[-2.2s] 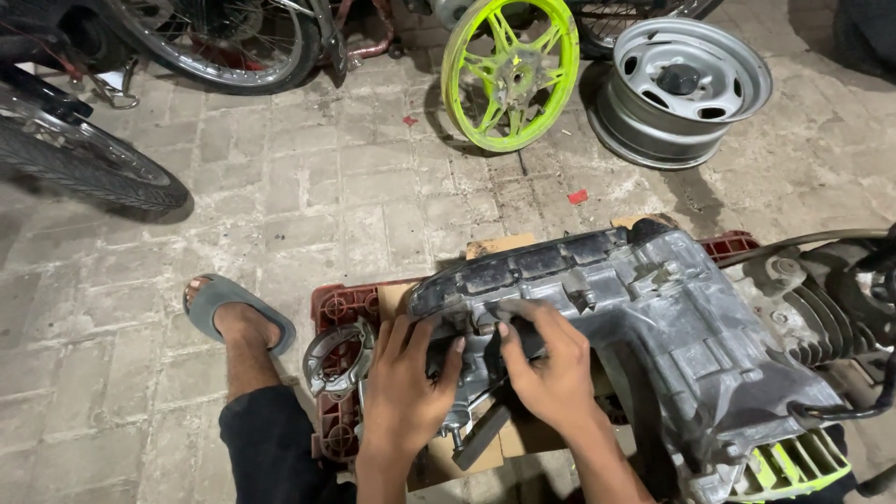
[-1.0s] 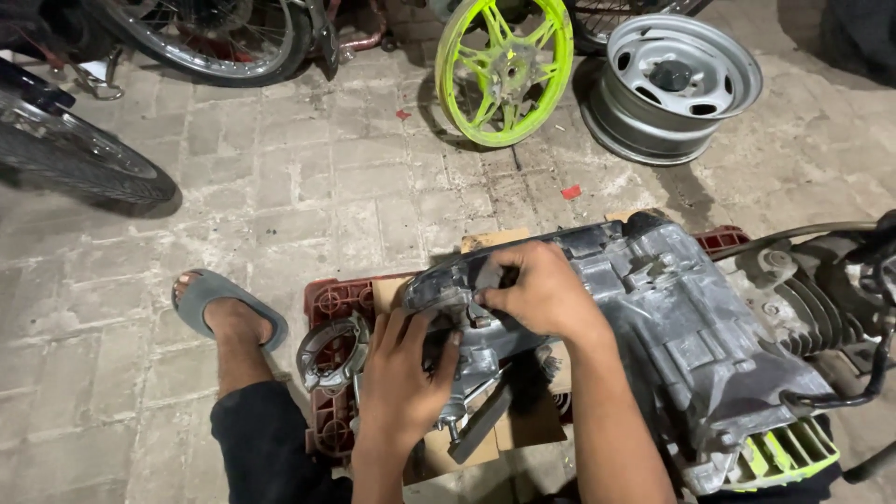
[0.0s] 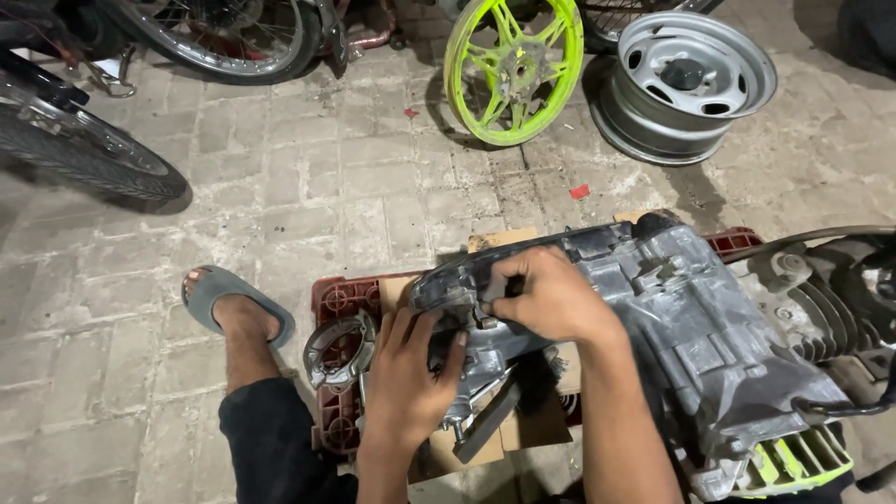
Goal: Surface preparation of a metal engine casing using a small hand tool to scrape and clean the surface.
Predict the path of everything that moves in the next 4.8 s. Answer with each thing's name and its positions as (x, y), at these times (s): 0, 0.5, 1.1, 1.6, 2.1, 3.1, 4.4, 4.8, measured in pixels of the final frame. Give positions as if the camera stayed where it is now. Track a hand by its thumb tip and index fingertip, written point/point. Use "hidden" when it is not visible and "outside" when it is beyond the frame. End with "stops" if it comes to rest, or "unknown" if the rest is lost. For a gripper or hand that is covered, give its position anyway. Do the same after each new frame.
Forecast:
small gray piece of sandpaper: (494, 290) (490, 286) (500, 288) (547, 297) (506, 325) (525, 374) (493, 377) (490, 379)
right hand: (502, 312)/(493, 302) (500, 307)/(495, 299) (503, 307)/(498, 299) (537, 313)/(546, 288) (504, 336)/(498, 318) (518, 385)/(518, 376) (491, 389)/(488, 376) (491, 395)/(488, 380)

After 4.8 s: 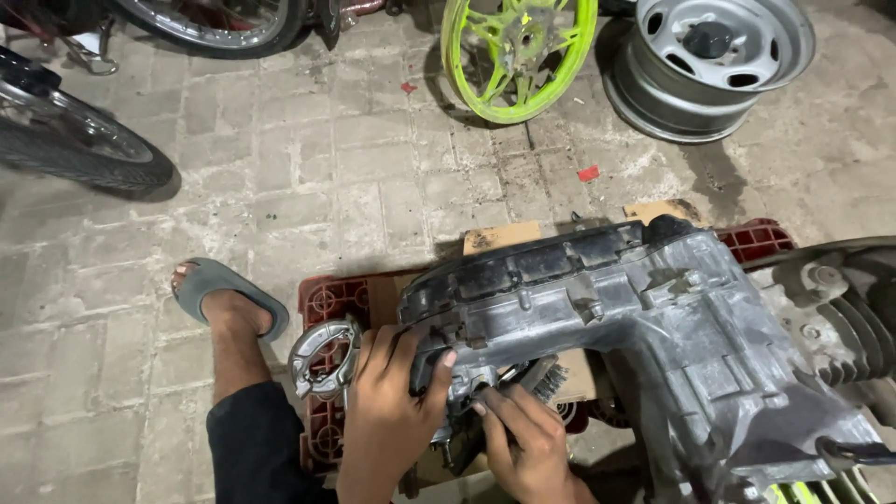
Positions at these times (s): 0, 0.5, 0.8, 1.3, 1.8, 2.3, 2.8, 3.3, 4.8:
small gray piece of sandpaper: (484, 395) (476, 389) (482, 384) (482, 390) (525, 381) (506, 391) (507, 388) (500, 381) (496, 376)
right hand: (484, 413)/(482, 397) (475, 405)/(472, 391) (479, 400)/(478, 386) (480, 404)/(476, 390) (515, 404)/(508, 386) (496, 419)/(495, 399) (496, 416)/(496, 408) (496, 406)/(486, 394) (493, 397)/(488, 383)

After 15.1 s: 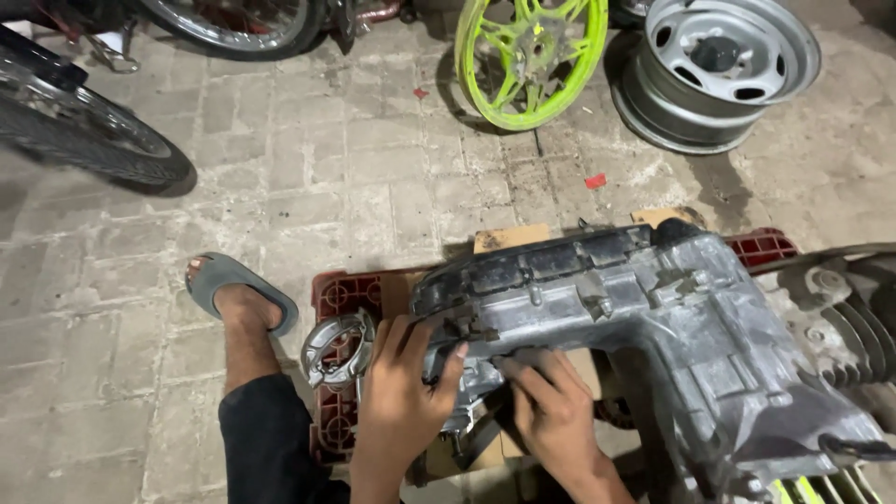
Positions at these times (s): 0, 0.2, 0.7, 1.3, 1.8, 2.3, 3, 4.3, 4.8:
small gray piece of sandpaper: (512, 364) (501, 366) (493, 364) (525, 362) (525, 363) (512, 360) (507, 365) (494, 362) (507, 358)
right hand: (516, 386)/(501, 366) (508, 391)/(492, 369) (506, 385)/(486, 367) (532, 383)/(518, 360) (535, 386)/(518, 360) (521, 383)/(503, 360) (522, 389)/(501, 369) (496, 380)/(492, 360) (507, 371)/(505, 353)

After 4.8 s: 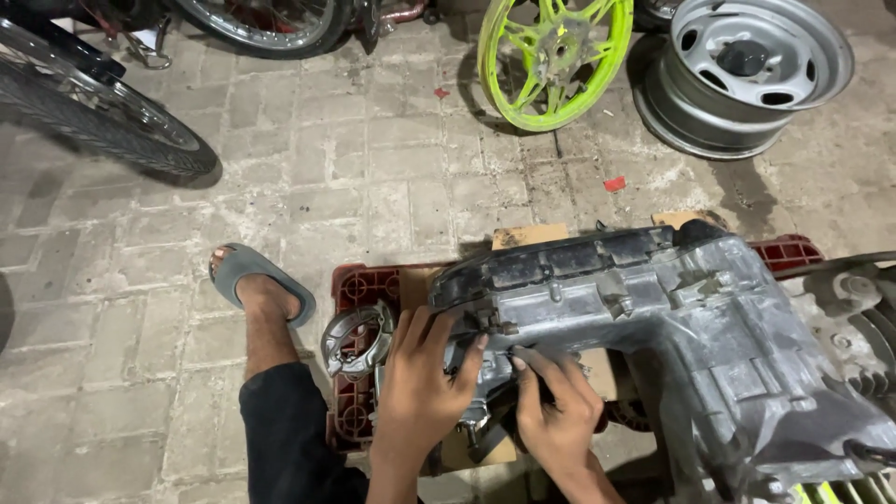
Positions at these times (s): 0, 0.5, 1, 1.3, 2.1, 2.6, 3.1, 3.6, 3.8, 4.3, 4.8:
small gray piece of sandpaper: (524, 356) (515, 359) (514, 357) (512, 358) (515, 362) (555, 331) (529, 331) (528, 329) (520, 317) (523, 317) (531, 330)
right hand: (523, 369)/(522, 351) (518, 378)/(511, 358) (514, 374)/(512, 353) (512, 375)/(510, 356) (518, 381)/(514, 365) (553, 344)/(557, 330) (527, 345)/(533, 327) (525, 337)/(533, 331) (516, 323)/(522, 317) (522, 324)/(528, 320) (526, 338)/(532, 332)

